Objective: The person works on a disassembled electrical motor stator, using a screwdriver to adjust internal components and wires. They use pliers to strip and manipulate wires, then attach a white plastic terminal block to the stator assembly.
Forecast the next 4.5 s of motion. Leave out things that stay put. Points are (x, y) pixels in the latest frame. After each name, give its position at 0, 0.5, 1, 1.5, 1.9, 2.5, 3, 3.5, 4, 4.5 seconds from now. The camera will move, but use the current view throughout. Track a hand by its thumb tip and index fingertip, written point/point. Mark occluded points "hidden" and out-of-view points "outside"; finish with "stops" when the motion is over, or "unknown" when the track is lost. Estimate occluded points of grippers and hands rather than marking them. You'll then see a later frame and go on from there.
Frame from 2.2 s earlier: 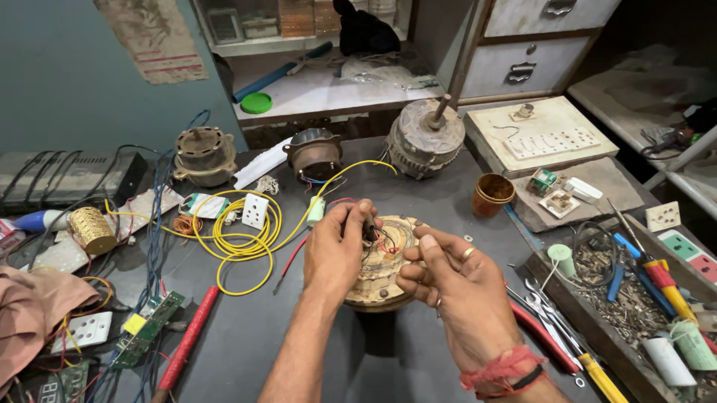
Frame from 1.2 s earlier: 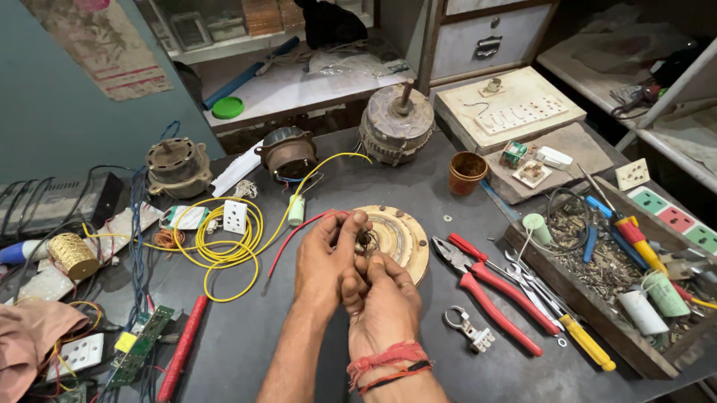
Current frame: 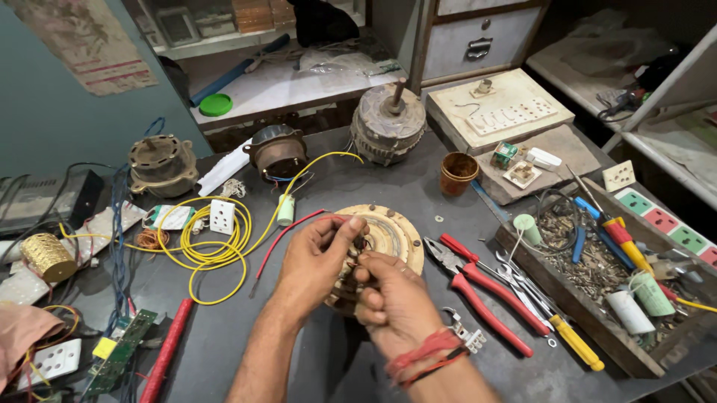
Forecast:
round beige fan motor stator: (379, 249) (366, 260) (367, 258) (375, 247) (377, 248) (378, 243) (369, 254) stops
right hand: (367, 259)/(366, 254) (388, 257)/(383, 259) (385, 255)/(387, 256) (373, 251)/(374, 248) (369, 252)/(374, 254) (360, 249)/(367, 247) (367, 259)/(365, 252) (374, 254)/(375, 241) (373, 258)/(370, 238) (370, 253)/(371, 245)

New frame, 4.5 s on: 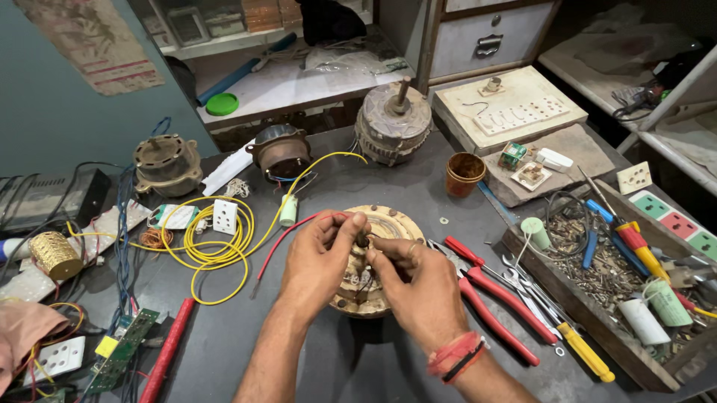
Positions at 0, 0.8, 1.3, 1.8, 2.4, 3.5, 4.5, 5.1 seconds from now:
round beige fan motor stator: (369, 260) (377, 250) (378, 248) (378, 248) (371, 263) stops
left hand: (359, 218)/(363, 227) (359, 217)/(361, 228) (361, 217)/(362, 229) (358, 218)/(364, 228) (362, 222)/(367, 230) (365, 225)/(371, 232) (369, 230)/(377, 236) (358, 241)/(343, 213)
right hand: (374, 256)/(375, 247) (365, 254)/(368, 245) (365, 255)/(370, 244) (356, 252)/(357, 245) (386, 253)/(379, 247) (394, 253)/(383, 250) (399, 249)/(387, 244) (388, 255)/(384, 249)

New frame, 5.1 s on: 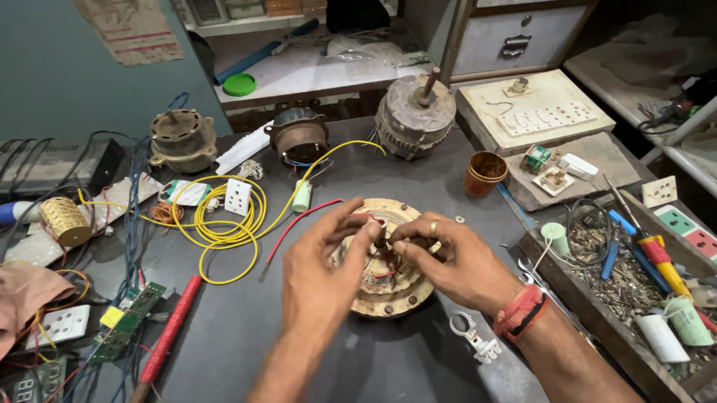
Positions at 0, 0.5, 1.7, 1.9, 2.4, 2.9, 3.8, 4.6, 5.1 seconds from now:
small red-handled screwdriver: (489, 260) (489, 260) (489, 260) (489, 260) (489, 260) (489, 260) (489, 260) (489, 260) (469, 252)
left hand: (372, 231)/(358, 203) (375, 226)/(371, 215) (378, 219)/(383, 209) (384, 218)/(386, 208) (387, 225)/(388, 214) (386, 224)/(386, 218) (383, 252)/(371, 226) (376, 253)/(371, 255) (379, 251)/(373, 253)
right hand: (399, 249)/(395, 243) (398, 244)/(390, 239) (393, 234)/(389, 244) (393, 235)/(386, 244) (398, 240)/(389, 243) (394, 251)/(385, 256) (391, 271)/(387, 273) (494, 214)/(490, 213) (475, 257)/(480, 253)

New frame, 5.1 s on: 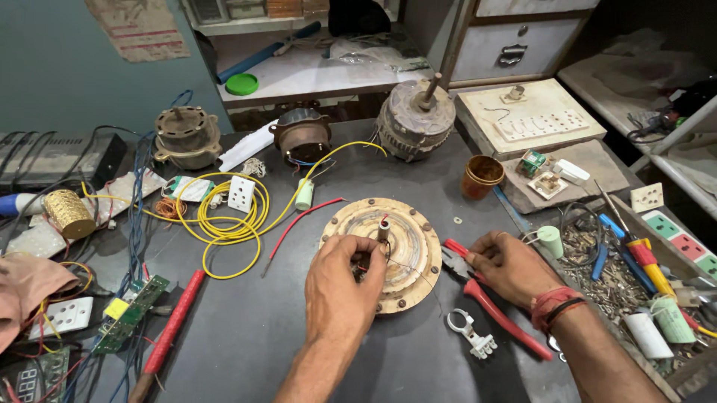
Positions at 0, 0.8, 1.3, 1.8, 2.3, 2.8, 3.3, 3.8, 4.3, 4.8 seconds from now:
small red-handled screwdriver: (465, 253) (464, 257) (440, 269) (431, 264) (439, 261) (433, 254) (428, 252) (432, 245) (428, 258) (461, 277)
left hand: (380, 249)/(374, 252) (380, 250)/(374, 252) (380, 250)/(373, 251) (381, 254)/(375, 253) (386, 240)/(363, 210) (384, 224)/(385, 220) (384, 222)/(386, 215) (386, 229)/(390, 228) (381, 239)/(373, 230) (378, 246)/(370, 244)
right hand: (470, 258)/(474, 255) (484, 257)/(482, 257) (456, 268)/(449, 262) (439, 276)/(426, 261) (443, 272)/(429, 260) (437, 264)/(419, 249) (436, 265)/(417, 242) (457, 255)/(411, 238) (433, 272)/(408, 239) (459, 260)/(465, 242)

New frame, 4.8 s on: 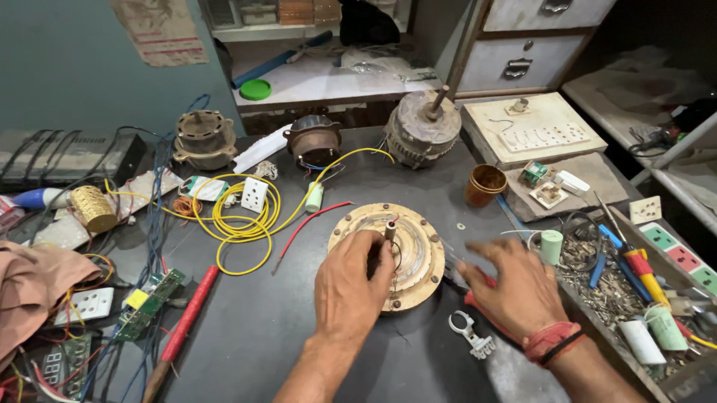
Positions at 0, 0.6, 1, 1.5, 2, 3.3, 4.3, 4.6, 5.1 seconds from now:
small red-handled screwdriver: (466, 281) (472, 274) (477, 269) stops
thin dark scrap of wire: hidden hidden hidden hidden hidden (345, 264) hidden hidden (249, 344)
left hand: (387, 248)/(380, 246) (391, 258)/(376, 239) (384, 256)/(377, 248) (384, 251)/(378, 243) (390, 265)/(379, 248) (335, 260)/(343, 254) (246, 291)/(236, 296) (272, 274)/(246, 257) (371, 291)/(375, 259)
right hand: (464, 265)/(470, 248) (401, 239)/(392, 236) (394, 246)/(386, 229) (395, 243)/(388, 232) (397, 244)/(393, 233) (379, 296)/(393, 284) (371, 285)/(380, 267) (358, 277)/(360, 265) (385, 285)/(383, 273)

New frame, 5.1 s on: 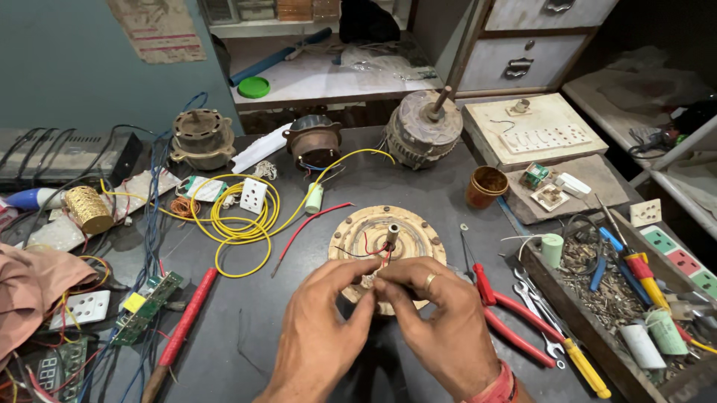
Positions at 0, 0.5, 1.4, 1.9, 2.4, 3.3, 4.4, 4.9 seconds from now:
round beige fan motor stator: (387, 253) (392, 260) (359, 280) (336, 291) (334, 295) (334, 295) (328, 297) (324, 294)
white plastic terminal block with ring clamp: (473, 342) (473, 342) (473, 342) (473, 342) (473, 342) (473, 342) (347, 267) (322, 281)
left hand: (370, 292)/(374, 260) (389, 277)/(387, 263) (353, 298)/(326, 248) (330, 311)/(276, 234) (314, 271)/(282, 235) (461, 360)/(429, 315) (317, 294)/(306, 270) (341, 309)/(320, 268)
right hand: (385, 286)/(383, 274) (434, 245)/(447, 227) (392, 299)/(414, 266) (516, 258)/(519, 251) (502, 257)/(506, 250) (474, 254)/(464, 250) (367, 268)/(363, 265) (352, 287)/(349, 282)

